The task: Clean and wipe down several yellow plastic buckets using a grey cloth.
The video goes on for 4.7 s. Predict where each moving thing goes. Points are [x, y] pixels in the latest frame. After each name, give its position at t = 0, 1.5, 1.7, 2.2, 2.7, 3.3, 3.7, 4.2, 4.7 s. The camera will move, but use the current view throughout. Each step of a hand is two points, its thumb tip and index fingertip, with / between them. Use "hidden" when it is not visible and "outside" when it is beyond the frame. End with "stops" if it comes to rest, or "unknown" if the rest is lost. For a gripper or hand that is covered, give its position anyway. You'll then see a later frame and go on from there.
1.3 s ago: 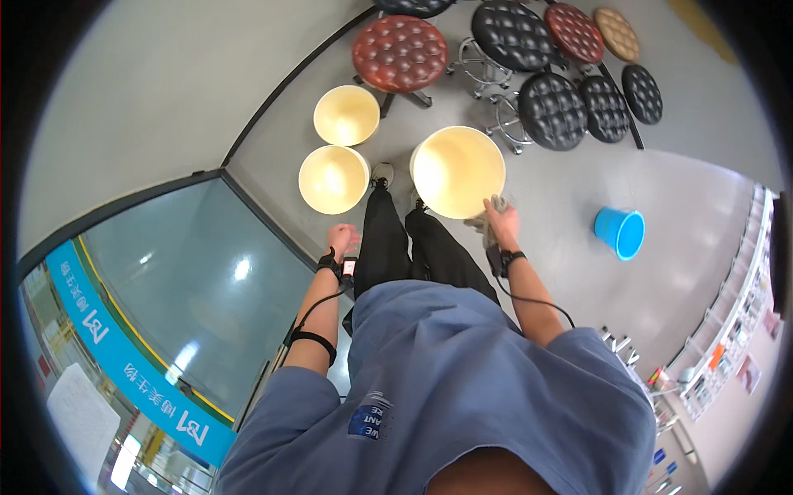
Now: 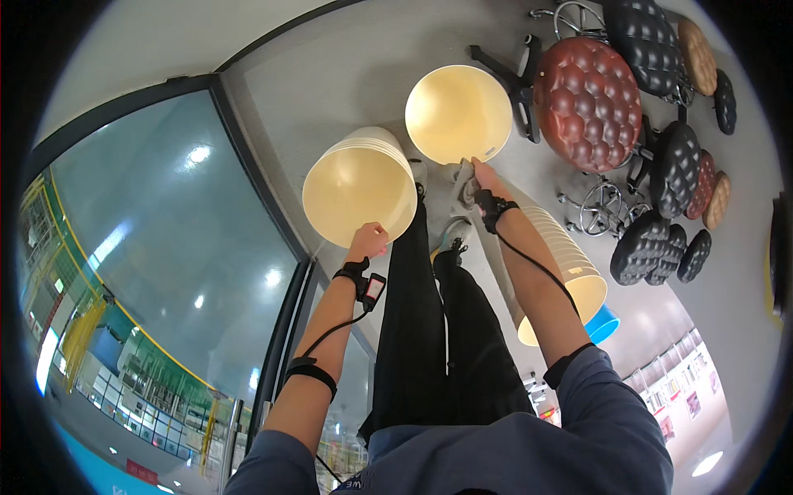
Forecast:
yellow plastic bucket: [458, 114] [635, 278] [613, 293] [603, 298] [596, 308] [599, 328] [591, 325] [577, 319] [577, 332]
grey cloth: [465, 183] [595, 349] [577, 353] [578, 365] [585, 285] [558, 231] [537, 224] [513, 247] [510, 226]
left hand: [384, 232]/[385, 236] [592, 289]/[612, 228] [571, 308]/[591, 245] [598, 266]/[618, 237] [591, 289]/[615, 265] [585, 310]/[616, 278] [584, 307]/[614, 275] [577, 302]/[608, 271] [574, 323]/[610, 292]
right hand: [470, 157]/[463, 166] [622, 338]/[610, 342] [603, 341]/[592, 348] [603, 349]/[593, 346] [630, 273]/[614, 259] [524, 246]/[545, 204] [501, 263]/[508, 218] [502, 276]/[499, 271] [500, 240]/[513, 214]

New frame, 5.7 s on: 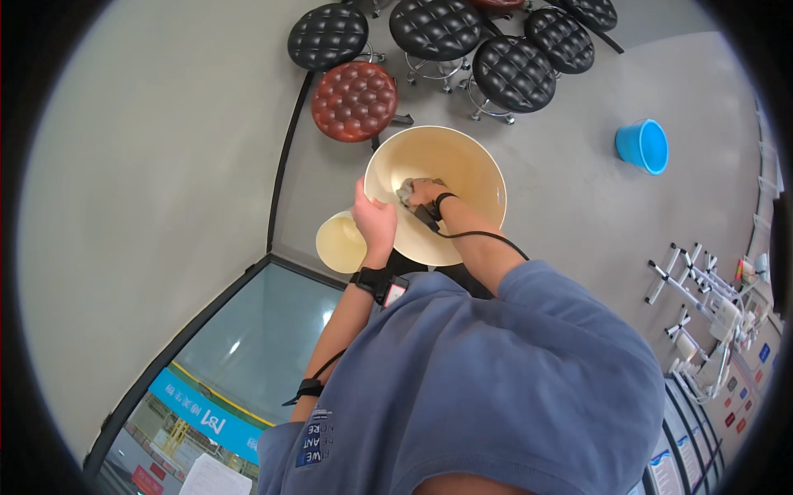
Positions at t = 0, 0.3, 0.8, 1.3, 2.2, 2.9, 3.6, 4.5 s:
grey cloth: [410, 194] [414, 210] [410, 208] [409, 226] [399, 198] [400, 179] [394, 175] [428, 224]
left hand: [378, 201]/[371, 176] [383, 200]/[375, 177] [377, 198]/[366, 176] [371, 199]/[360, 182] [364, 181]/[382, 163] [355, 176]/[378, 163] [372, 173]/[381, 161] [382, 187]/[373, 162]
right hand: [411, 206]/[414, 187] [413, 209]/[416, 209] [410, 212]/[409, 205] [402, 228]/[389, 219] [395, 209]/[392, 193] [393, 180]/[402, 170] [389, 181]/[380, 164] [420, 222]/[416, 212]

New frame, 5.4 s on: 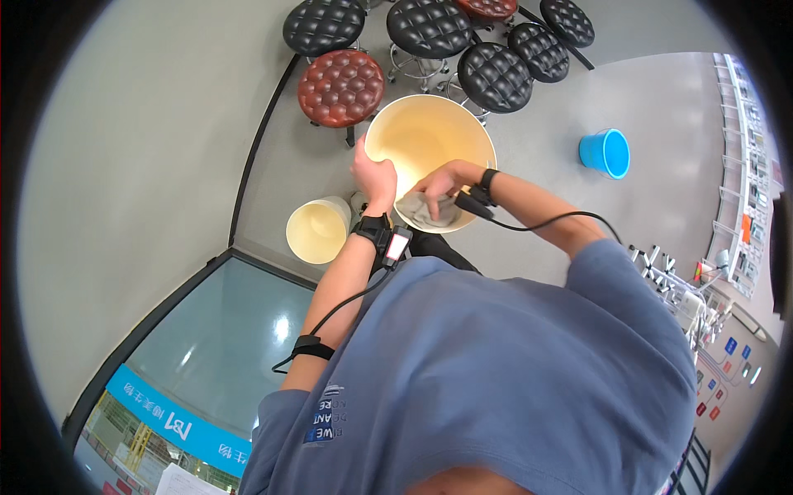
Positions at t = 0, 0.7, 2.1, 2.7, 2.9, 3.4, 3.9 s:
grey cloth: [426, 209] [426, 195] [462, 210] [439, 194] [473, 204] [436, 175] [463, 170]
left hand: [378, 153]/[370, 131] [389, 152]/[383, 127] [388, 154]/[383, 130] [382, 150]/[379, 128] [388, 151]/[386, 130] [399, 135]/[401, 125] [396, 127]/[399, 117]
right hand: [435, 217]/[407, 212] [427, 196]/[419, 188] [472, 213]/[447, 216] [453, 194]/[445, 194] [486, 201]/[473, 202] [446, 195]/[436, 197] [475, 174]/[474, 178]

